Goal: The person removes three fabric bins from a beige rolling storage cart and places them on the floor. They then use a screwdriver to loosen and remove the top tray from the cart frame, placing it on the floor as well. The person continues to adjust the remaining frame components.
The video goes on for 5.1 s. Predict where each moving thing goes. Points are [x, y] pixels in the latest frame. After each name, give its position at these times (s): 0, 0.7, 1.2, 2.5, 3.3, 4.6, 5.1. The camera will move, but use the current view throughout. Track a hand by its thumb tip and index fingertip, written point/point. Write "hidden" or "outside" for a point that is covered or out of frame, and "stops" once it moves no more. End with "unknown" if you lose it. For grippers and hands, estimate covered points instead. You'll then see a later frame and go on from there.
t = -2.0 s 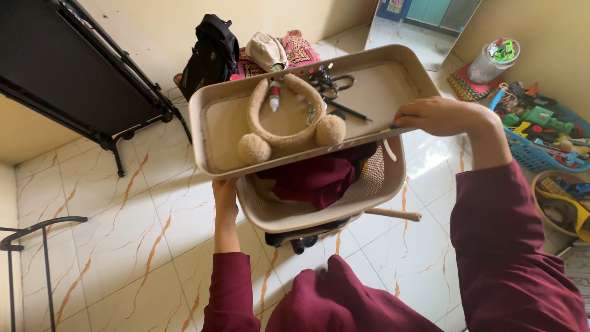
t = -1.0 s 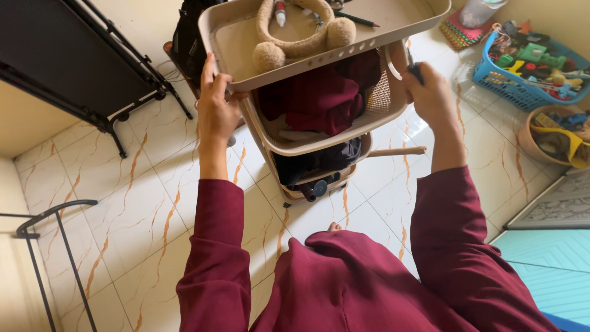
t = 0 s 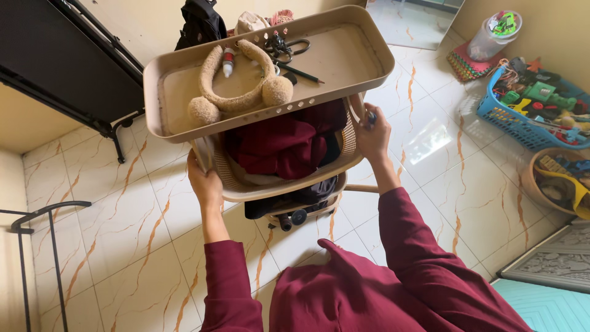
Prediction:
small dark-handled screwdriver: [371, 117] [363, 130] [371, 143] [385, 97] [380, 80] [468, 247] hidden
beige basket with maroon clothes: [286, 149] [286, 155] [282, 160] [294, 140] [294, 127] [348, 236] [415, 311]
left hand: [211, 168]/[196, 144] [206, 168]/[197, 142] [208, 169]/[198, 142] [237, 160]/[217, 131] [225, 140]/[206, 118] [269, 246]/[264, 237] [366, 258]/[368, 246]
right hand: [364, 122]/[366, 106] [361, 130]/[364, 115] [368, 139]/[369, 129] [380, 105]/[382, 104] [379, 86]/[380, 85] [435, 240]/[456, 246] outside

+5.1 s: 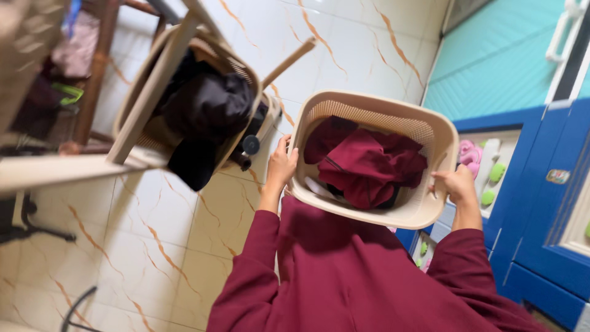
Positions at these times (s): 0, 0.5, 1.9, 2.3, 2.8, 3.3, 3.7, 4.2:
small dark-handled screwdriver: hidden hidden [367, 111] [300, 102] [248, 47] hidden hidden hidden
beige basket with maroon clothes: [371, 161] [387, 105] [361, 105] stops
beige basket with black clothes: [189, 101] [189, 101] [189, 101] [189, 101] [232, 123] [239, 121] [249, 125] [247, 131]
left hand: [296, 148]/[290, 134] [353, 128]/[350, 120] [319, 126]/[315, 118] [204, 177]/[200, 168] [183, 170]/[175, 174] [188, 167]/[180, 167] [185, 168]/[189, 174] [193, 175]/[187, 172]
right hand: [432, 172]/[436, 167] [421, 129]/[426, 127] [362, 115]/[358, 120] [285, 105]/[283, 111] [249, 49]/[244, 28] [253, 39]/[238, 27] [245, 31]/[237, 24] [291, 70]/[286, 63]

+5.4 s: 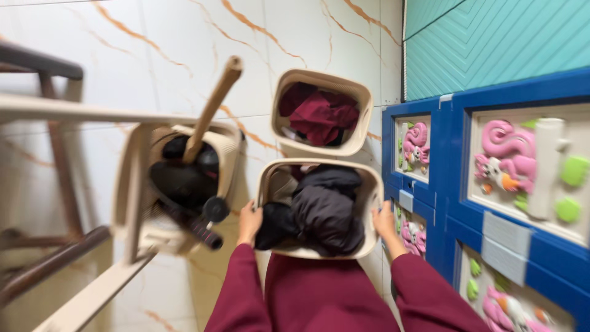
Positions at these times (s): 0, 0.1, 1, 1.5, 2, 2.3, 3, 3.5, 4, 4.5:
small dark-handled screwdriver: hidden hidden [368, 140] [352, 176] [253, 149] [244, 156] [257, 163] [261, 163] hidden hidden
beige basket with black clothes: [318, 209] [320, 193] [326, 123] [317, 136] stops
beige basket with exercise gear and stick: [180, 184] [180, 184] [180, 184] [180, 184] [180, 180] [182, 186] [202, 194] [208, 194] [222, 193] [275, 207]
left hand: [260, 205]/[253, 196] [263, 197]/[257, 189] [278, 127]/[269, 118] [273, 194]/[269, 187] [178, 254]/[170, 254] [184, 250]/[175, 250] [189, 251]/[171, 253] [197, 250]/[187, 255] [197, 243]/[181, 243] [227, 234]/[218, 225]
right hand: [370, 203]/[383, 196] [366, 192]/[377, 188] [362, 138]/[370, 135] [346, 173]/[347, 175] [239, 152]/[243, 142] [240, 157]/[241, 148] [254, 163]/[257, 156] [253, 164]/[256, 155] [264, 159]/[263, 152] [337, 198]/[342, 199]

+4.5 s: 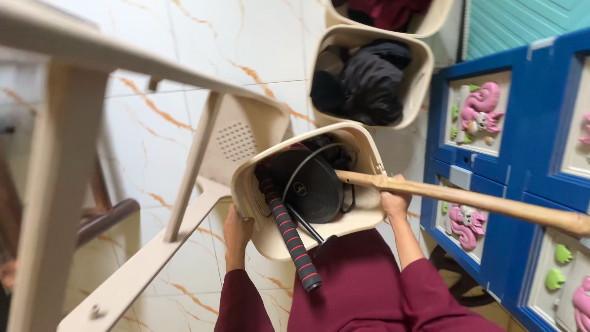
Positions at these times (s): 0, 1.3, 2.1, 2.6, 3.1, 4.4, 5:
beige basket with exercise gear and stick: [309, 189] [352, 136] [379, 177] [379, 177] [379, 177] hidden hidden
left hand: [251, 218]/[240, 206] [298, 138]/[286, 121] [252, 219]/[245, 205] unknown
right hand: [383, 184]/[389, 185] [405, 162]/[417, 161] [324, 209]/[320, 199] unknown

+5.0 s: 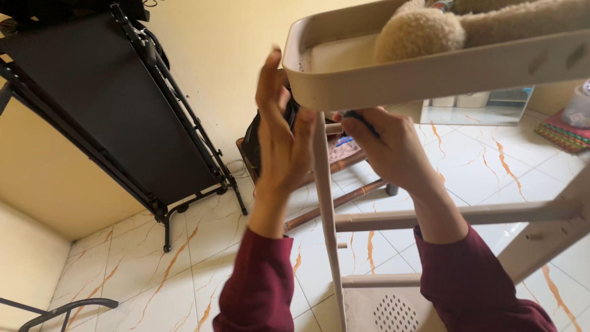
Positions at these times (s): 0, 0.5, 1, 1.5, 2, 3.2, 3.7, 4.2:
small dark-handled screwdriver: [358, 118] [335, 118] [279, 116] [267, 115] [270, 126] [260, 120] [269, 123] [258, 111]
left hand: [318, 109]/[274, 68] [278, 116]/[275, 41] [173, 40]/[221, 69] [186, 42]/[202, 57] [172, 39]/[196, 74] [242, 114]/[204, 33] [214, 76]/[185, 43] [248, 71]/[207, 40]
right hand: [348, 121]/[341, 113] [327, 119]/[319, 108] [279, 121]/[279, 107] [265, 122]/[269, 111] [264, 131]/[265, 115] [258, 125]/[258, 122] [262, 126]/[264, 112] [259, 115]/[256, 131]

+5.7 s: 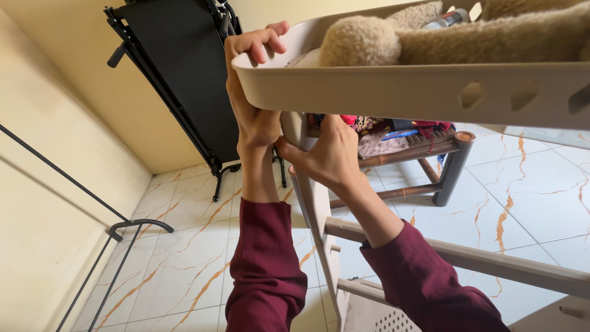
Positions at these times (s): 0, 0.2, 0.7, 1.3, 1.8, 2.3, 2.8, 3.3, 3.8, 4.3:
left hand: [287, 79]/[266, 61] [280, 77]/[261, 57] [281, 80]/[258, 56] [299, 66]/[273, 42] [308, 60]/[278, 43] [269, 74]/[268, 57] [239, 65]/[245, 70] [239, 65]/[248, 67] [196, 69]/[254, 71] [220, 81]/[263, 65]
right hand: [279, 144]/[309, 103] [320, 121]/[319, 114] [330, 106]/[328, 108] [323, 86]/[322, 94] [291, 129]/[312, 91] [280, 141]/[301, 116] [326, 116]/[331, 112] [323, 115]/[319, 114] [318, 117]/[313, 122] [316, 121]/[301, 124]

